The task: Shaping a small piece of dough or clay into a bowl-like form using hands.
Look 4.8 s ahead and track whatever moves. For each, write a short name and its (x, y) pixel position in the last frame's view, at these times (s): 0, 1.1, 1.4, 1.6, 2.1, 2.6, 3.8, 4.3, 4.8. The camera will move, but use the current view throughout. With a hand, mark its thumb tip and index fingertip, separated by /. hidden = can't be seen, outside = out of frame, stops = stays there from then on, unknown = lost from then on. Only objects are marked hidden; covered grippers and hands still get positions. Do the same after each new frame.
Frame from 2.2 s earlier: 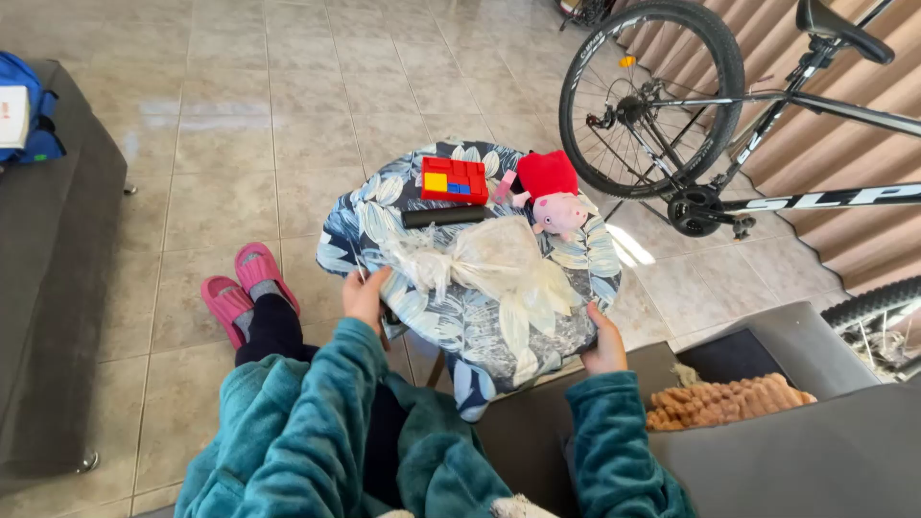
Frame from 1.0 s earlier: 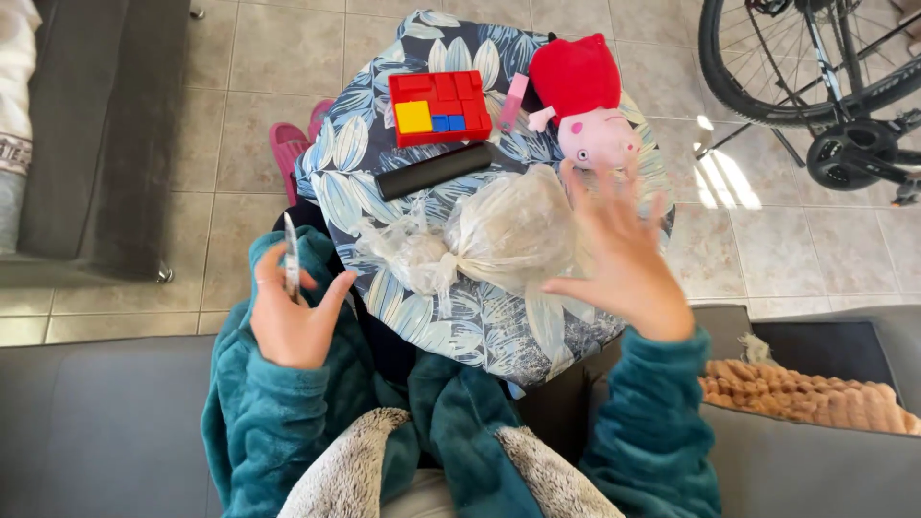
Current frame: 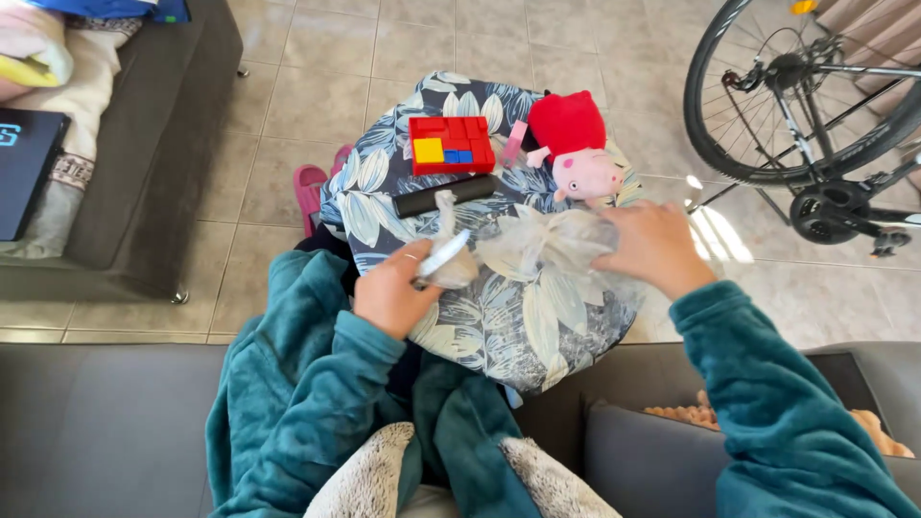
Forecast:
wooden-handled knife: (436, 262) (376, 260) (453, 208) (451, 211) (447, 220) stops
small lump of clay: (453, 268) (522, 281) (512, 280) (509, 289) (491, 289) (462, 291) (452, 288) (451, 286) (441, 286)
small clear plastic bag: (450, 253) (508, 300) (500, 282) (497, 288) (481, 291) (444, 295) (440, 280) (468, 287) (439, 296)
large knotted plastic bag of clay: (578, 245) (597, 236) stops
left hand: (441, 287)/(431, 249) (417, 268)/(408, 248) (481, 244)/(446, 192) (479, 249)/(462, 200) (477, 332)/(458, 278) (407, 287)/(405, 284) (464, 291)/(456, 244) (429, 271)/(438, 240) (407, 267)/(424, 248)
right hand: (595, 271)/(597, 211) (552, 241)/(525, 249) (560, 239)/(527, 245) (551, 262)/(525, 244) (498, 293)/(503, 254) (452, 319)/(489, 248) (484, 280)/(486, 244) (537, 263)/(528, 260) (641, 231)/(623, 232)

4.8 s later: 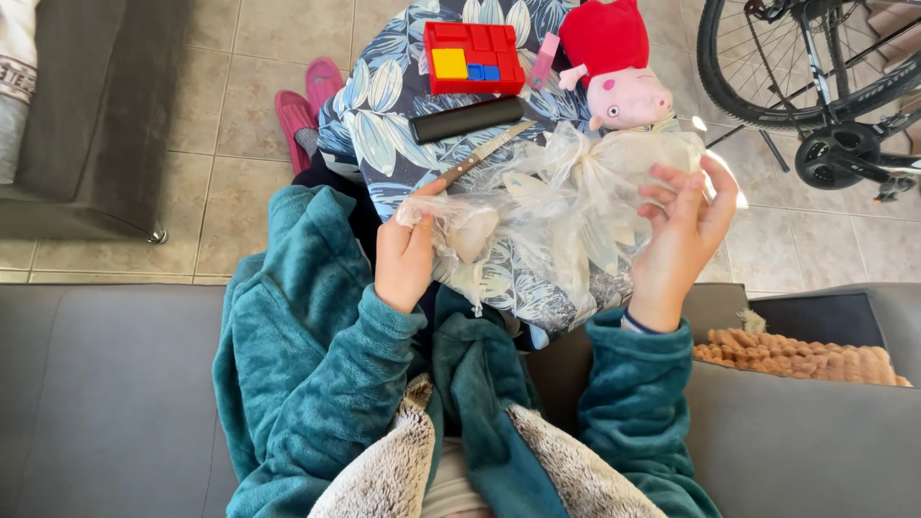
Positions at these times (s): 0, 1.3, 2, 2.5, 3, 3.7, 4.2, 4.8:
small lump of clay: (469, 230) (572, 247) (606, 265) (587, 242) (572, 257) (601, 274) (609, 262) (572, 278)
small clear plastic bag: (468, 242) (452, 225) (324, 204) (313, 218) (322, 219) (398, 101) (482, 24) (485, 53)
left hand: (429, 209)/(446, 189) (414, 211)/(425, 169) (284, 198)/(265, 146) (251, 213)/(241, 165) (276, 215)/(276, 167) (365, 60)/(349, 3) (518, 91)/(517, 37) (493, 287)/(454, 228)
right hand: (697, 172)/(673, 174) (600, 229)/(562, 198) (638, 227)/(617, 239) (619, 239)/(592, 214) (601, 231)/(582, 211) (631, 241)/(612, 252) (651, 238)/(628, 198) (612, 249)/(588, 237)

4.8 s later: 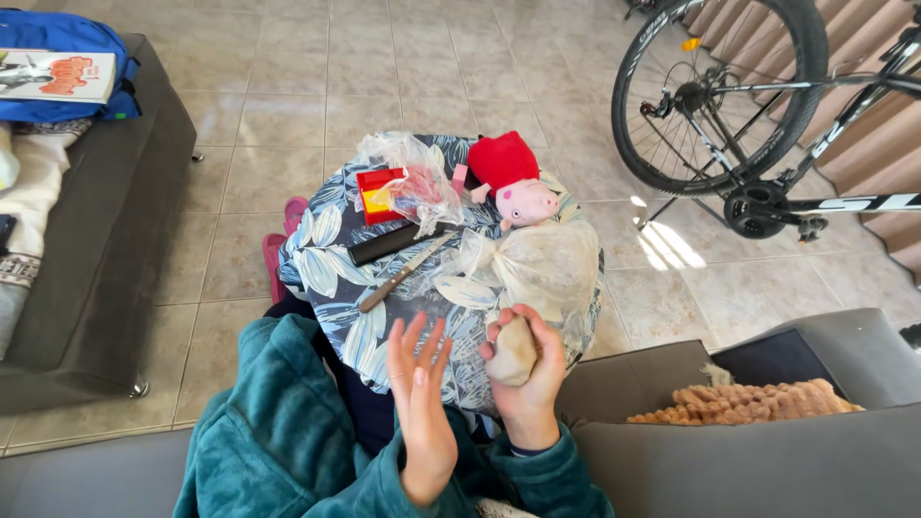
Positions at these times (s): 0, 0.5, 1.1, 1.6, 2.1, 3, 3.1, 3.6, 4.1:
small lump of clay: (512, 351) (441, 400) (404, 390) (428, 403) (410, 389) (378, 380) (391, 383) (453, 361) (420, 364)
Peppa Pig plush toy: (511, 180) (511, 180) (511, 180) (549, 140) (404, 170) hidden hidden hidden hidden
left hand: (423, 369)/(391, 320) (379, 357)/(444, 328) (375, 349)/(412, 366) (409, 358)/(441, 383) (384, 345)/(421, 367) (345, 357)/(374, 332) (377, 371)/(364, 324) (422, 392)/(394, 358) (489, 447)/(493, 398)
right hand: (543, 320)/(520, 312) (473, 353)/(449, 376) (533, 177)/(572, 132) (543, 172)/(539, 149) (535, 28)/outside (410, 347)/(379, 307) (417, 336)/(368, 318) (467, 325)/(424, 323) (478, 314)/(437, 335)

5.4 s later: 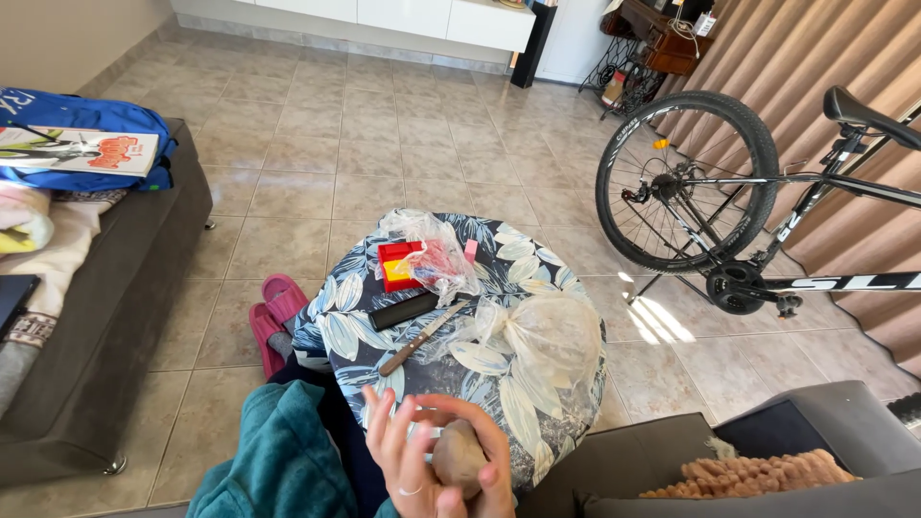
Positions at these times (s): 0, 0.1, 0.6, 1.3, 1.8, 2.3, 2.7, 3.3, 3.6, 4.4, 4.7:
small lump of clay: (459, 458) (452, 465) (486, 426) (472, 440) (412, 485) (442, 471) (474, 486) (432, 478) (434, 484) (429, 460) (384, 472)
left hand: (463, 466)/(445, 423) (420, 437)/(385, 408) (332, 506)/(298, 458) (394, 393)/(429, 359) (375, 421)/(391, 436) (447, 436)/(449, 419) (394, 427)/(433, 395) (406, 427)/(444, 436) (455, 468)/(453, 443) (403, 487)/(398, 405) (328, 472)/(331, 391)
right hand: (502, 463)/(434, 409) (487, 475)/(440, 405) (509, 384)/(472, 379) (490, 413)/(473, 418) (470, 432)/(442, 422) (454, 423)/(433, 421) (489, 450)/(474, 462) (439, 516)/(422, 452) (471, 465)/(434, 414) (458, 438)/(431, 408) (398, 495)/(389, 437)

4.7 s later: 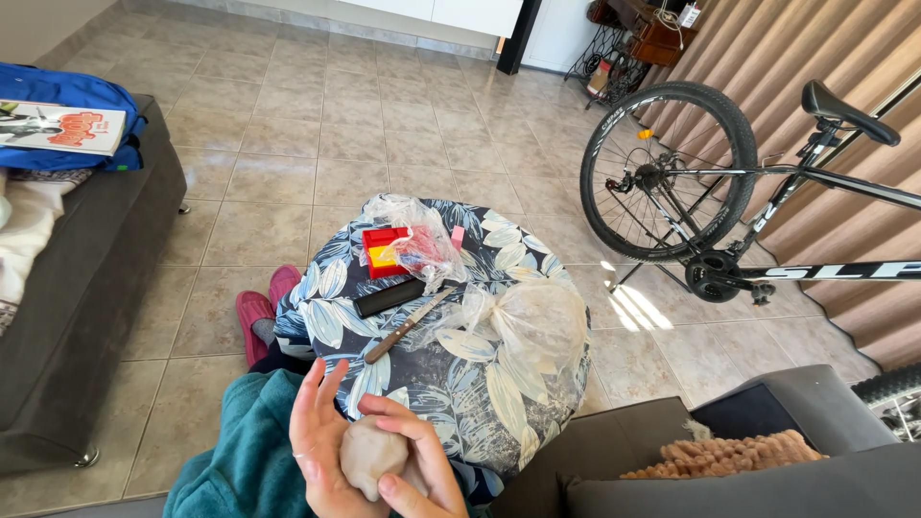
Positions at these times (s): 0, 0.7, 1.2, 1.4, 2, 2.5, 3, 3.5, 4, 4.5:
small lump of clay: (373, 456) (440, 477) (426, 461) (433, 462) (408, 446) (464, 421) (483, 418) (496, 440) (415, 454) (452, 475)
left hand: (315, 456)/(318, 375) (391, 459)/(369, 448) (361, 456)/(351, 376) (384, 452)/(416, 375) (396, 442)/(412, 441) (437, 483)/(381, 409) (441, 476)/(453, 410) (408, 418)/(443, 382) (361, 408)/(415, 409) (450, 478)/(453, 463)
right hand: (387, 478)/(378, 421) (454, 469)/(427, 471) (439, 438)/(425, 424) (451, 428)/(439, 367) (463, 437)/(444, 386) (487, 397)/(481, 369) (505, 375)/(476, 375) (531, 406)/(479, 389) (421, 502)/(414, 428) (487, 421)/(437, 386)

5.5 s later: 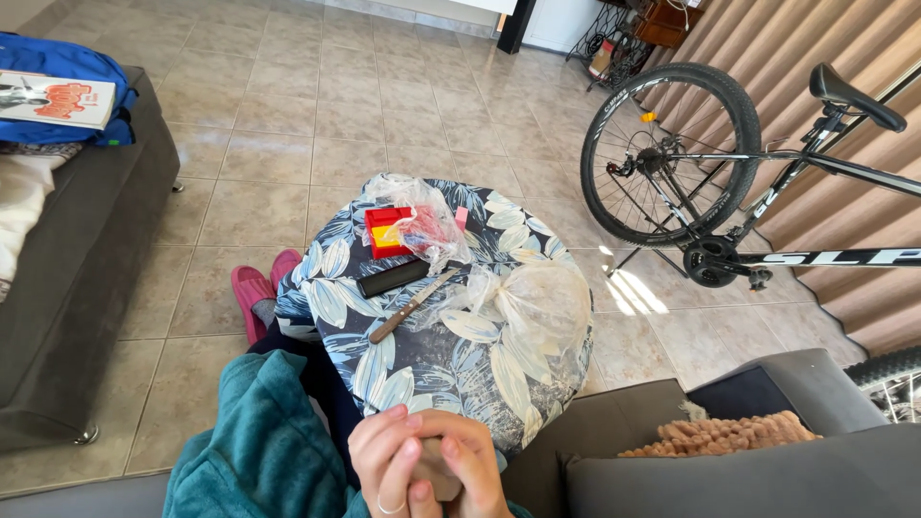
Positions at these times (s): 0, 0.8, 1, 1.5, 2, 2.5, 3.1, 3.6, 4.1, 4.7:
small lump of clay: (436, 468) (441, 454) (452, 466) (462, 447) (469, 434) (474, 424) (411, 444) (491, 397) (504, 382) hidden
left hand: (417, 479)/(397, 434) (440, 467)/(432, 399) (462, 473)/(476, 434) (424, 461)/(428, 454) (468, 489)/(462, 414) (384, 389)/(423, 363) (365, 397)/(412, 423) (442, 474)/(472, 411) (422, 397)/(439, 383) (525, 404)/(515, 376)
right hand: (456, 437)/(406, 434) (462, 434)/(420, 402) (520, 406)/(492, 322) (470, 400)/(408, 362) (478, 374)/(451, 380) (507, 386)/(479, 405) (515, 377)/(484, 375) (512, 371)/(496, 367) (522, 362)/(507, 365) (566, 327)/(552, 323)

